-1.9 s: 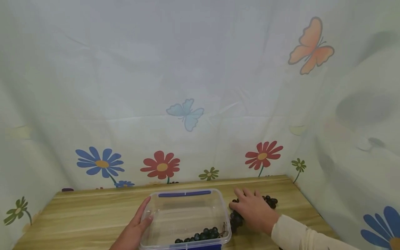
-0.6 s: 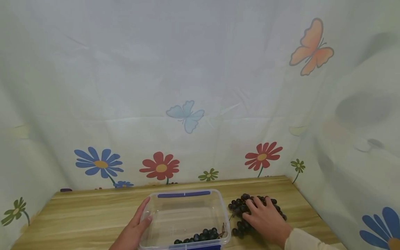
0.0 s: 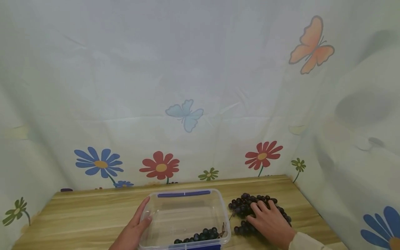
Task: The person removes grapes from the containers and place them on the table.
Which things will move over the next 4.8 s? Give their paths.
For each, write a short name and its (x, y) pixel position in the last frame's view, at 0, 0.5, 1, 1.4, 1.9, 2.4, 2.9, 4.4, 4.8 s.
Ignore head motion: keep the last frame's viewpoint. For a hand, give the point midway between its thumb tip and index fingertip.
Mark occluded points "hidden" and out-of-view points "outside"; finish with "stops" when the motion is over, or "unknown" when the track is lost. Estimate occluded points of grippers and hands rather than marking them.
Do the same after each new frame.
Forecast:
right hand: (249, 219) (253, 220) (251, 230) (253, 227) (250, 223) (253, 211) (249, 209) (223, 205) (210, 207)

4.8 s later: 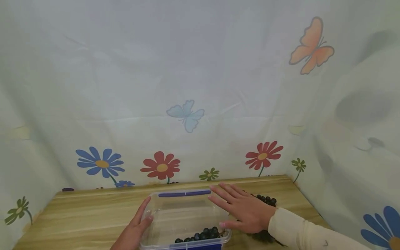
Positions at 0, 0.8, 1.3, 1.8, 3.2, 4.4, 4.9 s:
bunch of blue-black grapes: (201, 236) (201, 236) (201, 236) (200, 234) (200, 235) (208, 223) (213, 213)
right hand: (211, 207) (190, 226) (189, 233) (202, 229) (197, 232) (204, 215) (208, 205)

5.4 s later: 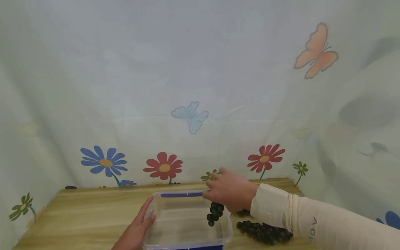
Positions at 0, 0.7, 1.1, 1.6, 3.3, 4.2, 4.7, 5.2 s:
bunch of blue-black grapes: (216, 210) (224, 209) (234, 214) (244, 220) (253, 245) outside outside hidden
right hand: (213, 200) (219, 200) (230, 204) (241, 212) (248, 243) (260, 249) outside unknown

